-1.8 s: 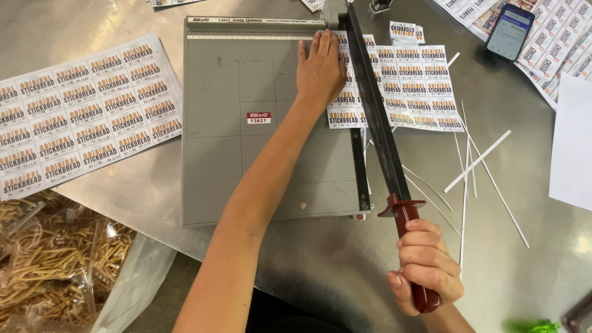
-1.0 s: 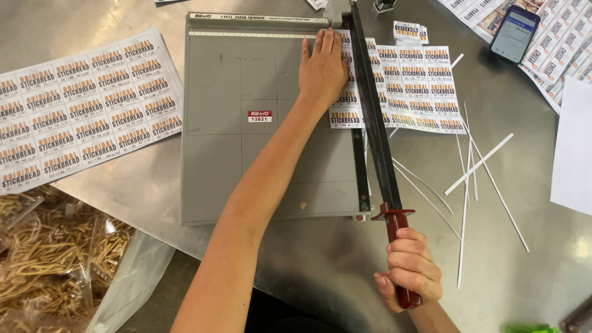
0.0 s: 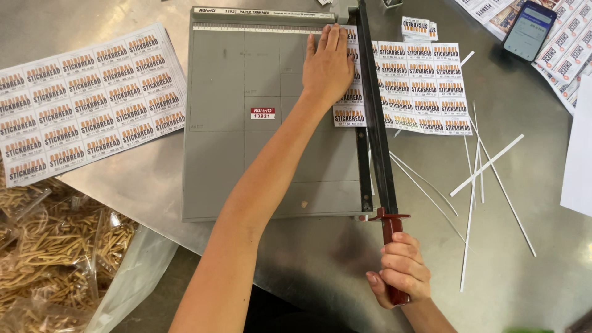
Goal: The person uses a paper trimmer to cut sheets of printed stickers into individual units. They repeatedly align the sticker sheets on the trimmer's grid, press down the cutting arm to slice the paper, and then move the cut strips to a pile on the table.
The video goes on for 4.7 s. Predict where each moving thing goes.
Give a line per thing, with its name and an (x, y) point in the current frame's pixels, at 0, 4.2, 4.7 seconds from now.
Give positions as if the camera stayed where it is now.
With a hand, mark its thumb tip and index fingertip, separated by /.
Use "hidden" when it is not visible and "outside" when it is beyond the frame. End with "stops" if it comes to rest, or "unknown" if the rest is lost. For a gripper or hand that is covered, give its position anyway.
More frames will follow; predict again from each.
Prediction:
paper trimmer cutting arm with red handle: (380, 155) (474, 97) (470, 137)
Stickbread sticker sheet: (401, 85) outside outside
left hand: (349, 58)/(340, 29) (110, 24)/outside (23, 137)/outside
right hand: (369, 269)/(384, 276) (576, 192)/(551, 209) (570, 229)/(544, 243)

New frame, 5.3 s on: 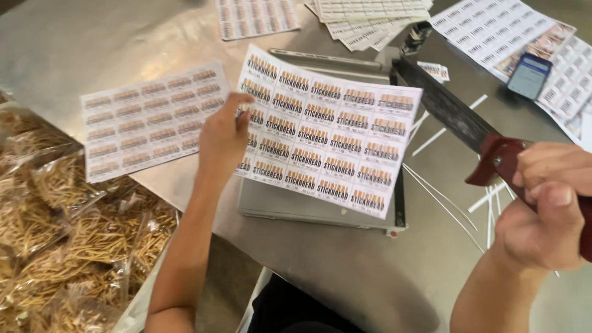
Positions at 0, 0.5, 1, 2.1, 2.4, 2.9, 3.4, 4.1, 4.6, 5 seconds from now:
paper trimmer cutting arm with red handle: (481, 141) (465, 138) (458, 138) (453, 138) (448, 139) (430, 152) (415, 160) (411, 163) (400, 171) (457, 150)
Stickbread sticker sheet: (324, 131) (307, 115) (321, 107) (321, 104) (321, 102) (319, 105) (318, 104) (317, 105) (319, 107) (315, 137)
left hand: (249, 112)/(248, 96) (339, 111)/(346, 88) (382, 94)/(383, 74) (383, 92)/(383, 70) (381, 91)/(381, 70) (379, 92)/(380, 70) (378, 95)/(378, 72) (377, 93)/(378, 72) (382, 94)/(381, 70) (373, 148)/(370, 116)
right hand: (556, 188)/(534, 196) (524, 196)/(531, 198) (508, 205)/(515, 205) (499, 210)/(508, 210) (486, 214)/(496, 214) (447, 241)/(451, 239) (417, 252)/(427, 255) (403, 263)/(417, 264) (380, 270)/(394, 275) (524, 262)/(516, 239)

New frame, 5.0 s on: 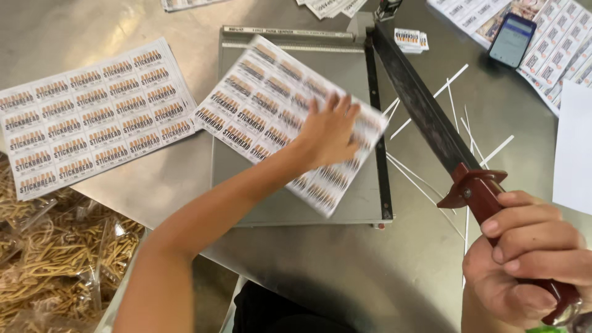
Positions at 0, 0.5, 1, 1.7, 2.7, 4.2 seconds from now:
paper trimmer cutting arm with red handle: (453, 153) (456, 161) (451, 156) (427, 159) (402, 168) (390, 163)
Stickbread sticker sheet: (291, 123) (320, 120) (324, 114) stops
left hand: (355, 135)/(350, 98) (370, 86)/(360, 53) (368, 74)/(361, 44) (365, 72)/(358, 42) (365, 73)/(357, 42) (361, 77)/(351, 46)
right hand: (533, 297)/(519, 260) (508, 262)/(512, 259) (492, 258)/(500, 256) (455, 270)/(460, 265) (400, 274)/(414, 279) (384, 266)/(392, 273)

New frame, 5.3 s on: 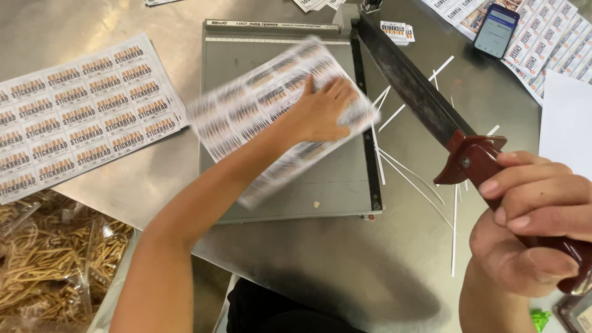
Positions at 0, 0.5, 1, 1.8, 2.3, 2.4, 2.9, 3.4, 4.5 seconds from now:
paper trimmer cutting arm with red handle: (453, 137) (456, 140) (446, 137) (417, 150) (407, 154) (405, 154) (395, 155) (390, 155) (401, 161)
Stickbread sticker sheet: (282, 118) (287, 88) (288, 81) (286, 85) (286, 85) (286, 86) (285, 84) (284, 85) (292, 84)
left hand: (350, 120)/(347, 81) (354, 72)/(350, 45) (353, 65)/(348, 37) (350, 67)/(344, 41) (350, 69)/(344, 42) (351, 69)/(344, 42) (351, 69)/(345, 41) (349, 69)/(343, 41) (357, 68)/(342, 40)
right hand: (562, 271)/(526, 220) (540, 245)/(525, 227) (516, 241)/(518, 226) (446, 259)/(448, 252) (425, 264)/(431, 258) (423, 265)/(430, 261) (407, 269)/(413, 265) (395, 267)/(403, 267) (405, 275)/(417, 266)

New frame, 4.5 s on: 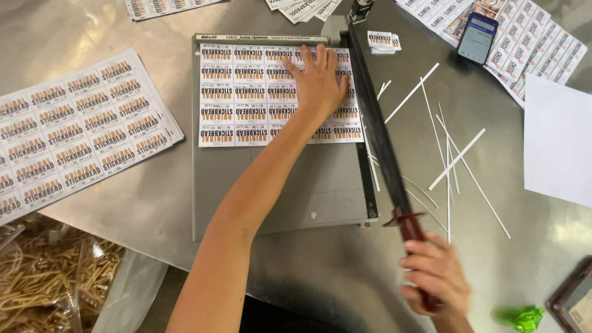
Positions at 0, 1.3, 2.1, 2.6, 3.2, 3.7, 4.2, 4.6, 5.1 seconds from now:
paper trimmer cutting arm with red handle: (390, 171) (444, 156) (439, 153) (436, 152) (408, 166) (397, 167) (390, 169) (387, 168) (382, 168)
Stickbread sticker sheet: (279, 94) (311, 125) (308, 115) (309, 115) (308, 115) (305, 115) stops
left hand: (343, 78)/(327, 50) (347, 85)/(342, 56) (346, 74)/(340, 47) (346, 75)/(340, 46) (344, 76)/(337, 47) (342, 77)/(334, 49) (340, 78)/(333, 50) stops
right hand: (399, 285)/(411, 275) (533, 249)/(530, 238) (525, 255)/(524, 252) (514, 257)/(514, 249) (438, 276)/(440, 269) (414, 278)/(422, 273) (406, 281)/(413, 276) (399, 280)/(407, 277) (395, 280)/(403, 279)

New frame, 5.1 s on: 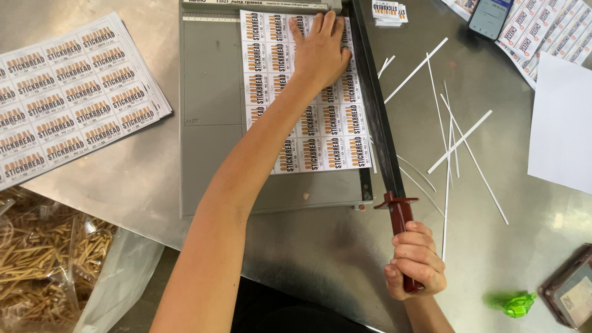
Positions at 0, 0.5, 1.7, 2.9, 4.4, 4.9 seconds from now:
left hand: (344, 50)/(337, 17) (343, 50)/(337, 19) (349, 83)/(342, 46) (348, 82)/(341, 45) (348, 93)/(338, 45) (349, 93)/(339, 45)
right hand: (388, 265)/(396, 264) (377, 260)/(387, 262) (402, 243)/(408, 239) (394, 241)/(402, 241) (391, 245)/(403, 245) (390, 245)/(403, 244)

